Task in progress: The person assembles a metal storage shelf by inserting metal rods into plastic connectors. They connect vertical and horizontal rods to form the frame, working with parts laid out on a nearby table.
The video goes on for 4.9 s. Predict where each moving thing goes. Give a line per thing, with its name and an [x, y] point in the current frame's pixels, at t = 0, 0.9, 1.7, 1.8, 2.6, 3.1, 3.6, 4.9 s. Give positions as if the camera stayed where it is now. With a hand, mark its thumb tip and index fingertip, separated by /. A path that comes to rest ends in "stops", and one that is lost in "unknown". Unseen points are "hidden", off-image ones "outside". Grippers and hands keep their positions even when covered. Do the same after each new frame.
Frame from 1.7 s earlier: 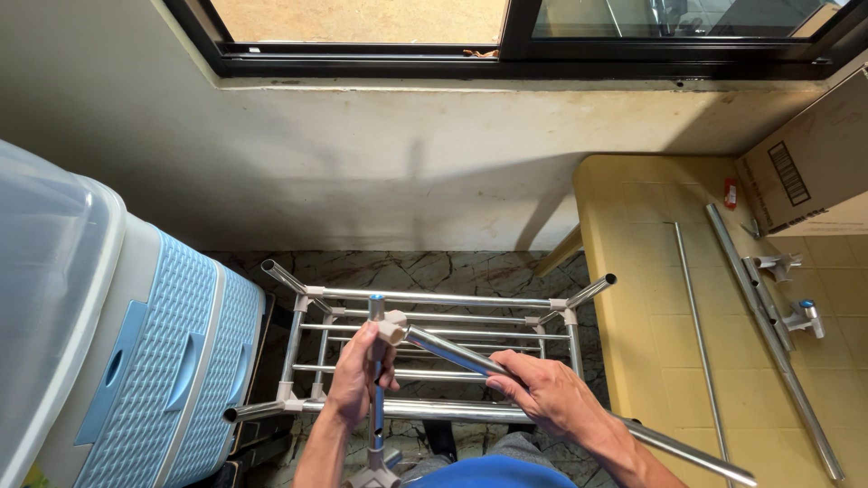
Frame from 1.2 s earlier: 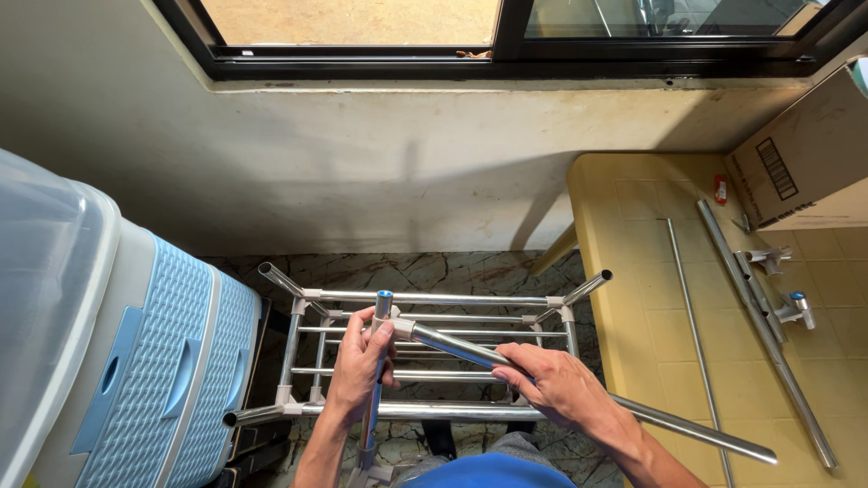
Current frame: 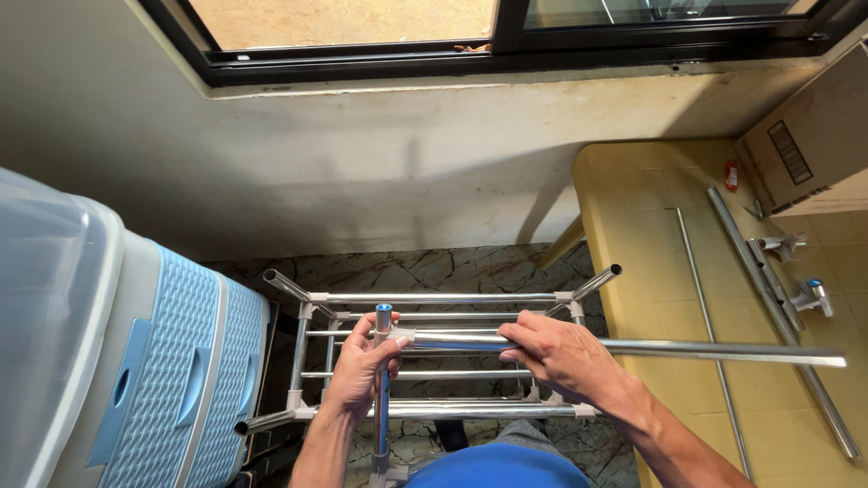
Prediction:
long thick metal rod: [627, 348] [759, 404] [793, 385] [792, 381] [813, 398] [819, 403] [815, 404] [818, 380]
short metal rod with plastic connectors at both ends: [382, 401] [487, 426] [518, 456] [519, 456] [531, 463] [529, 471] [527, 478] [527, 470]
left hand: [407, 340]/[398, 317] [511, 361]/[493, 336] [543, 386]/[517, 362] [543, 389]/[518, 361] [549, 395]/[523, 367] [547, 399]/[523, 372] [543, 404]/[519, 375] [539, 393]/[516, 365]
right hand: [505, 357]/[509, 337] [619, 391]/[609, 370] [650, 398]/[639, 377] [645, 398]/[634, 374] [650, 410]/[646, 386] [643, 413]/[637, 386] [640, 419]/[629, 393] [643, 414]/[634, 381]

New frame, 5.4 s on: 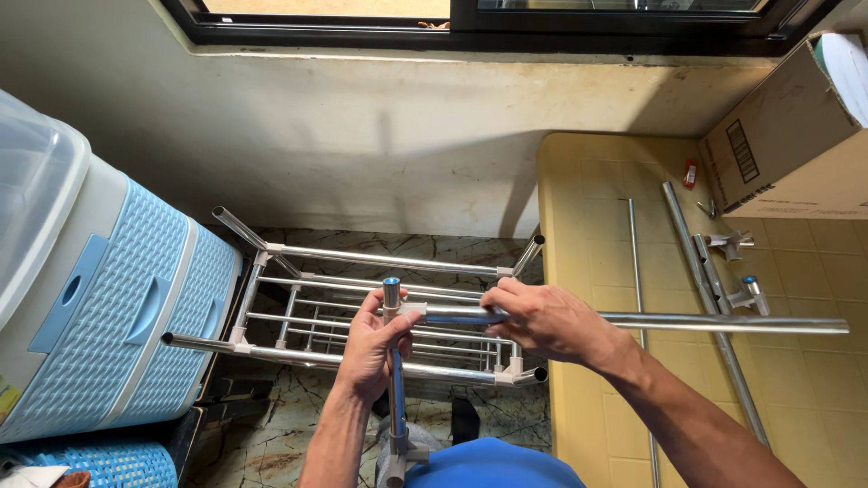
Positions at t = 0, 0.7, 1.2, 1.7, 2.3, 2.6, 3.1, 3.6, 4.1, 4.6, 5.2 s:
right hand: [487, 333]/[490, 309] [483, 331]/[498, 320] [484, 349]/[491, 313] [491, 338]/[499, 315] [484, 336]/[506, 323] [490, 336]/[498, 315] [486, 337]/[498, 317] [483, 337]/[500, 321] [483, 336]/[501, 322] [482, 336]/[501, 324] [480, 345]/[486, 314]

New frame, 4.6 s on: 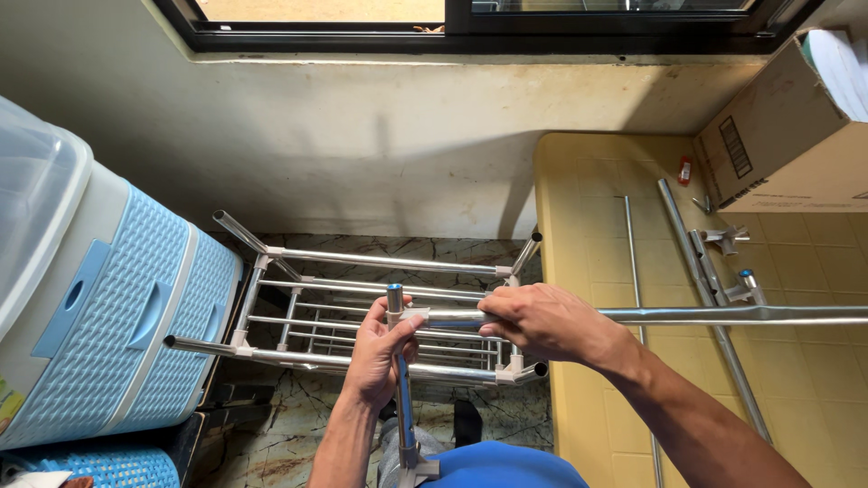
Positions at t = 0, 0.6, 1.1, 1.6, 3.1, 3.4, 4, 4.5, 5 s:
long thick metal rod: [648, 317] [644, 312] [643, 314] [644, 311] [643, 314] [640, 300] [641, 310] [640, 303] [639, 295]
right hand: [482, 333]/[500, 321] [479, 342]/[485, 312] [478, 335]/[487, 313] [476, 330]/[494, 317] [475, 331]/[486, 317] [475, 328]/[491, 311] [474, 330]/[483, 315] [474, 329]/[488, 314] [468, 324]/[473, 303]

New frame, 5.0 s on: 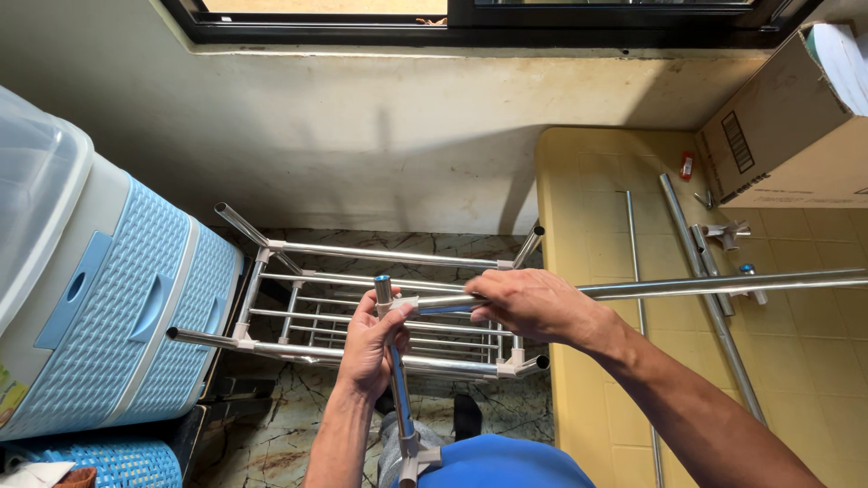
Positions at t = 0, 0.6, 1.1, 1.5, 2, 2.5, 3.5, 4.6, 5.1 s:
long thick metal rod: [642, 289] [645, 275] [644, 274] [640, 275] [645, 291] [647, 297] [647, 290] [649, 306] [644, 292]

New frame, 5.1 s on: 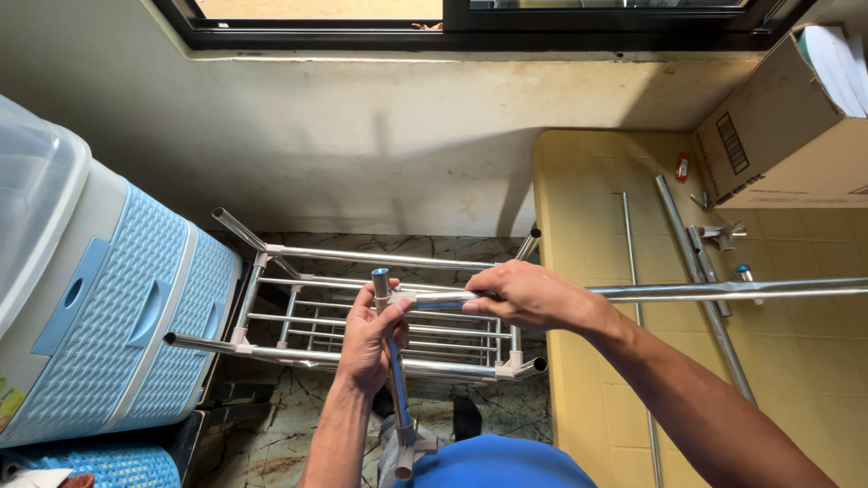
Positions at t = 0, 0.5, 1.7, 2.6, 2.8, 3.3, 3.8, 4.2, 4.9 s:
long thick metal rod: [642, 293] [645, 297] [637, 289] [636, 298] [636, 287] [638, 277] [636, 275] [624, 270] [630, 280]

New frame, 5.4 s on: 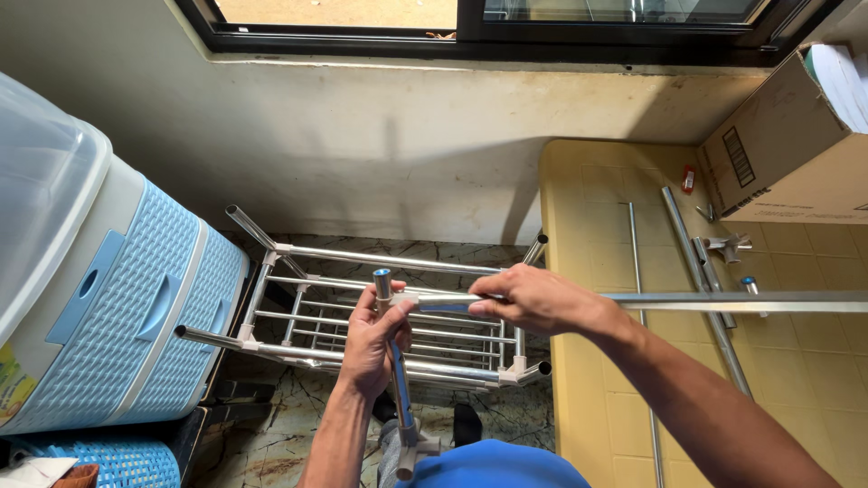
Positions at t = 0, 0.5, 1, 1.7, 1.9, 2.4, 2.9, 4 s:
long thick metal rod: [643, 301] [642, 299] [641, 279] [638, 287] [644, 306] [642, 300] [635, 303] [644, 327]
left hand: [407, 305]/[402, 287] [410, 306]/[408, 290] [396, 295]/[405, 292] [394, 292]/[403, 287] [404, 297]/[414, 296] [394, 292]/[407, 294] [390, 290]/[404, 294] [402, 297]/[415, 301]
right hand: [473, 311]/[478, 310] [458, 318]/[482, 305] [465, 311]/[473, 296] [466, 312]/[477, 293] [471, 317]/[485, 316] [468, 317]/[484, 302] [466, 320]/[475, 300] [462, 317]/[474, 320]

